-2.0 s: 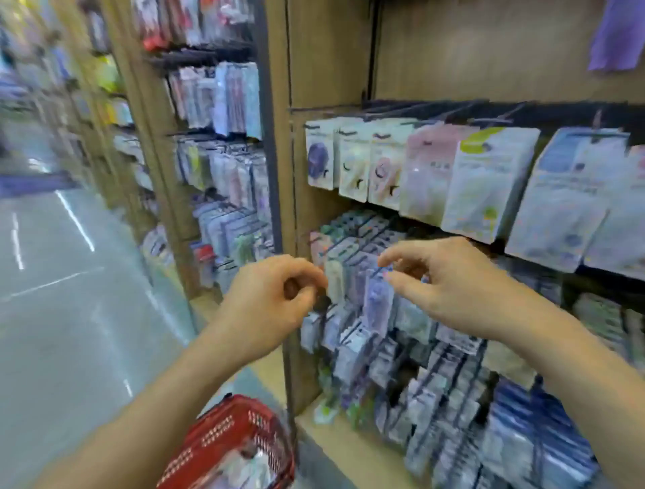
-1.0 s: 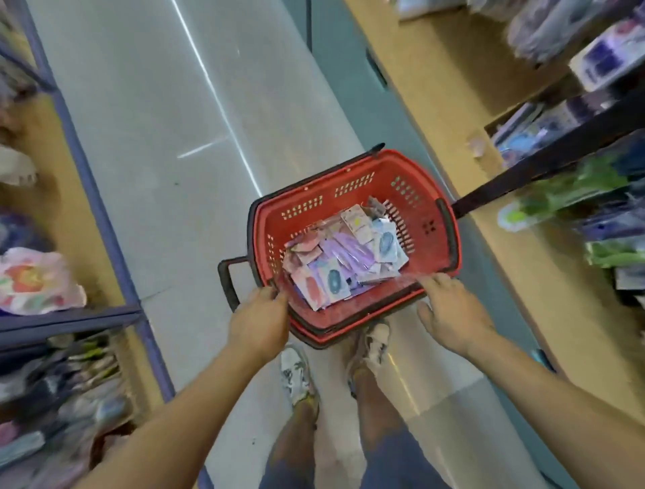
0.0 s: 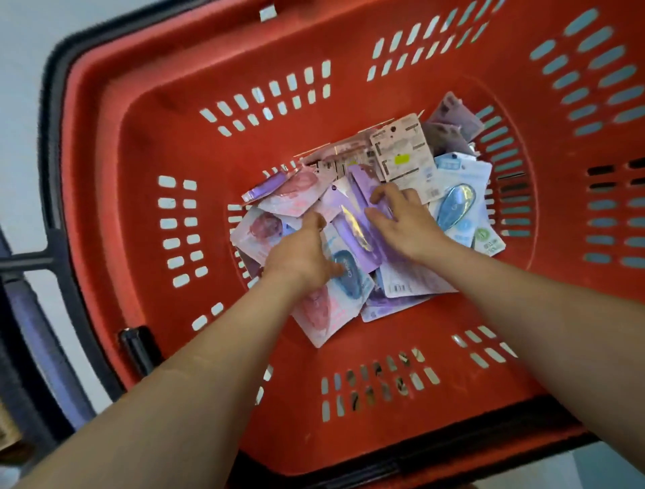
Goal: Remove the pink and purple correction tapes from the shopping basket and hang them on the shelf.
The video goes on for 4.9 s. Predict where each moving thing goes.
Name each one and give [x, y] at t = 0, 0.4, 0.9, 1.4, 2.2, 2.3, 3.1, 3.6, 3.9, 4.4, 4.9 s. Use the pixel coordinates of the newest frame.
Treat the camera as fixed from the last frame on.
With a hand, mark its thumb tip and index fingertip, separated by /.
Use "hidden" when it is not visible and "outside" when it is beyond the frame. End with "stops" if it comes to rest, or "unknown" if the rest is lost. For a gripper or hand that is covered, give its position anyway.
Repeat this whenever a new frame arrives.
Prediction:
pink correction tape pack: [315, 310] [306, 312] [290, 271] [360, 221] [438, 268] [447, 282] hidden hidden hidden hidden hidden
purple correction tape pack: [371, 197] [366, 216] [370, 208] [435, 167] [441, 164] [438, 171] hidden hidden hidden hidden hidden
green correction tape in white pack: hidden hidden hidden [398, 200] [374, 174] [367, 187] hidden hidden hidden hidden hidden
left hand: [344, 267]/[320, 226] [314, 296]/[317, 249] [305, 268]/[276, 210] [341, 229]/[330, 210] [399, 208]/[384, 233] [363, 188]/[375, 211] unknown
right hand: [368, 210]/[369, 202] [370, 231]/[385, 168] [358, 231]/[375, 215] [416, 170]/[452, 117] [418, 239]/[427, 194] [432, 252]/[425, 202] unknown

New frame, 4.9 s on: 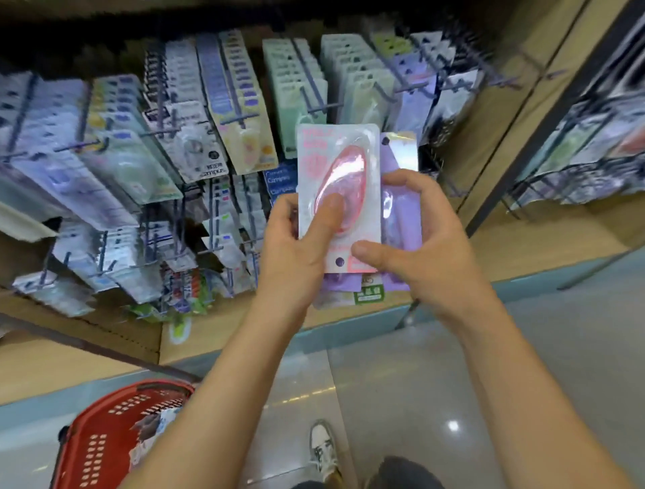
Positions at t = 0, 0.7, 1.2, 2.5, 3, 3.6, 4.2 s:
purple correction tape pack: [400, 210] outside hidden hidden outside outside outside
purple correction tape pack: [342, 282] hidden hidden hidden outside outside hidden
green correction tape in white pack: [361, 292] [381, 62] outside outside outside outside outside
right hand: [347, 252]/[377, 184] outside unknown

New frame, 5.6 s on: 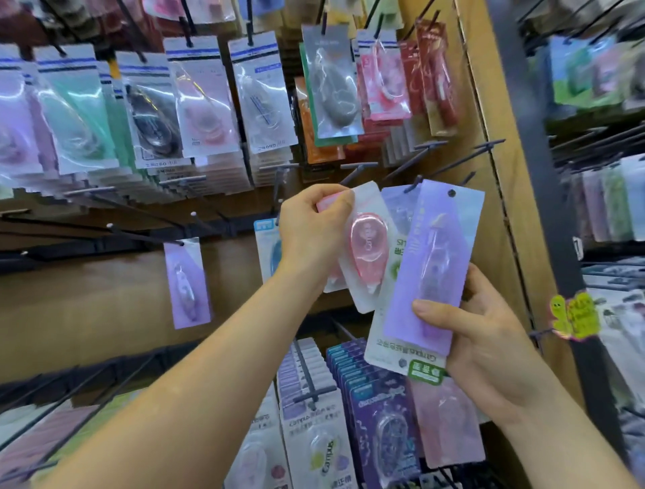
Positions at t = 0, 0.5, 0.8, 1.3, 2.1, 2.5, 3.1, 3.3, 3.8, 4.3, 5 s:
pink correction tape pack: [367, 245] [366, 245] [364, 248] [341, 250] [335, 252] stops
purple correction tape pack: [435, 265] [426, 274] [430, 273] [441, 256] [411, 248] [314, 278] [161, 311] [141, 307] [123, 302] [115, 303] [134, 294]
green correction tape in white pack: [398, 323] [388, 331] [391, 336] [411, 317] [364, 295] [283, 342] [146, 369] [121, 376] [94, 388] [77, 401] [114, 379]
left hand: [348, 190]/[355, 189] [358, 181]/[362, 192] [345, 205]/[336, 196] [342, 245]/[322, 216] [365, 337]/[368, 299] [266, 336]/[288, 298] [128, 236]/[138, 233] [119, 232]/[120, 238] [110, 218]/[117, 218] [111, 222]/[119, 219] [146, 277]/[139, 251]
right hand: [409, 313]/[412, 251] [402, 317]/[404, 263] [409, 301]/[408, 261] [408, 297]/[455, 227] [394, 285]/[401, 244] [320, 365]/[308, 316] [171, 385]/[180, 369] [136, 372]/[149, 365] [99, 350]/[112, 364] [88, 338]/[87, 368] [103, 332]/[124, 356]

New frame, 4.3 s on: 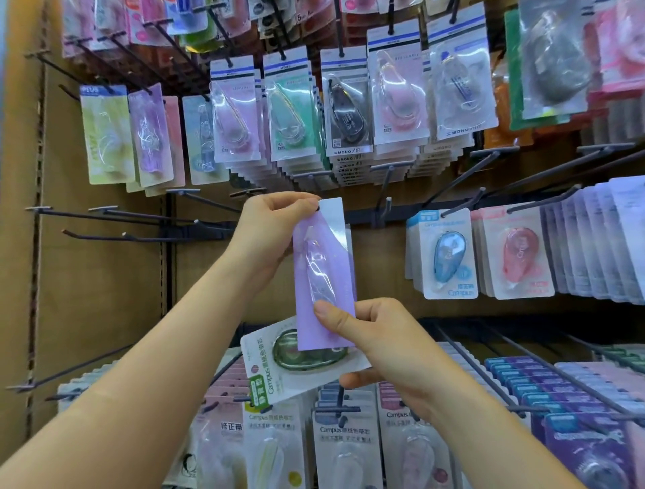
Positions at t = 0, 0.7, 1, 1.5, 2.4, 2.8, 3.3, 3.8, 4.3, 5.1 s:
purple correction tape pack: [324, 274] [332, 269] [334, 269] [335, 266] [341, 272] stops
green correction tape in white pack: [302, 353] [320, 342] [415, 287] [445, 296] [404, 283] [399, 252] [400, 256] [389, 251] [380, 256] [379, 255]
left hand: [313, 203]/[321, 201] [336, 255]/[325, 231] [342, 266]/[322, 238] [344, 271]/[323, 238] [392, 234]/[393, 233] [393, 197]/[395, 192] [389, 192]/[397, 205] [368, 248]/[364, 219] [365, 250]/[366, 227] [328, 301]/[340, 303]
right hand: [313, 301]/[304, 326] [315, 298]/[323, 323] [428, 274]/[436, 242] [474, 287]/[473, 284] [426, 294]/[445, 312] [419, 268]/[433, 285] [420, 268]/[431, 285] [418, 268]/[420, 254] [432, 312]/[420, 312] [390, 329]/[376, 318]

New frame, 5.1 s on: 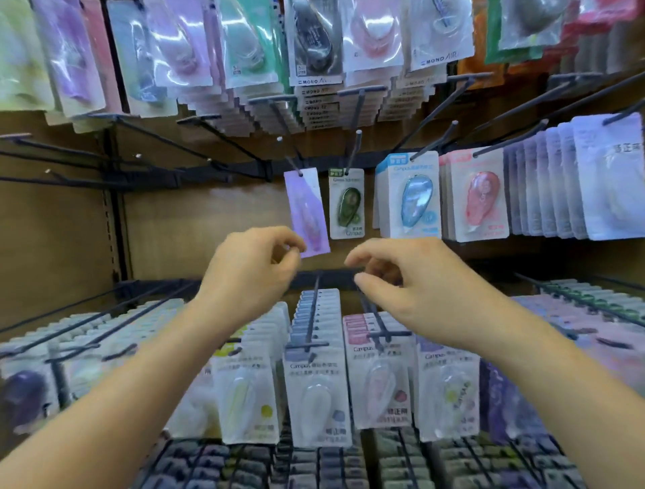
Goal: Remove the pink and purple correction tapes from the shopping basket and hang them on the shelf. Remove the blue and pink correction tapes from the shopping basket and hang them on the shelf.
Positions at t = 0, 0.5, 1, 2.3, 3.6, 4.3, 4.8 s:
left hand: [291, 249]/[304, 251] outside unknown
right hand: [354, 271]/[340, 262] outside outside unknown

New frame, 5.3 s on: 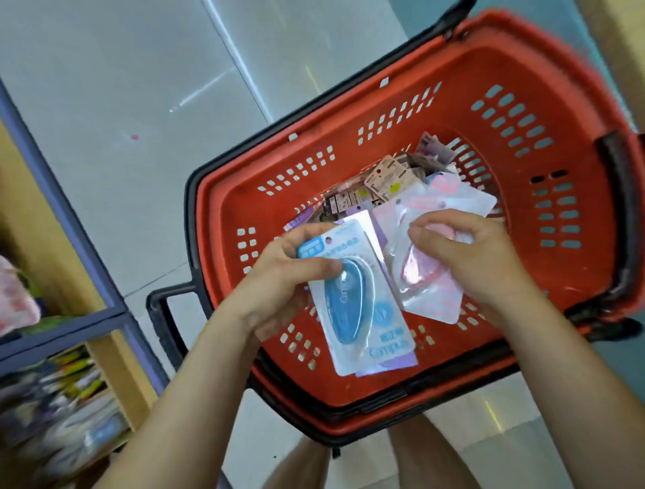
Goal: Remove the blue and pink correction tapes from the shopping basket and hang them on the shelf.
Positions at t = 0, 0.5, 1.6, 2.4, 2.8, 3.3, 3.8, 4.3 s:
bunch of pink correction tape packs: [431, 257] [640, 344] hidden hidden hidden hidden hidden hidden
blue correction tape pack: [353, 300] [531, 334] hidden hidden hidden hidden hidden hidden
purple correction tape pack: [381, 302] outside hidden hidden hidden hidden hidden hidden
left hand: [344, 273]/[349, 233] [570, 294]/[543, 252] unknown
right hand: [410, 232]/[411, 232] [601, 218]/[549, 283] unknown

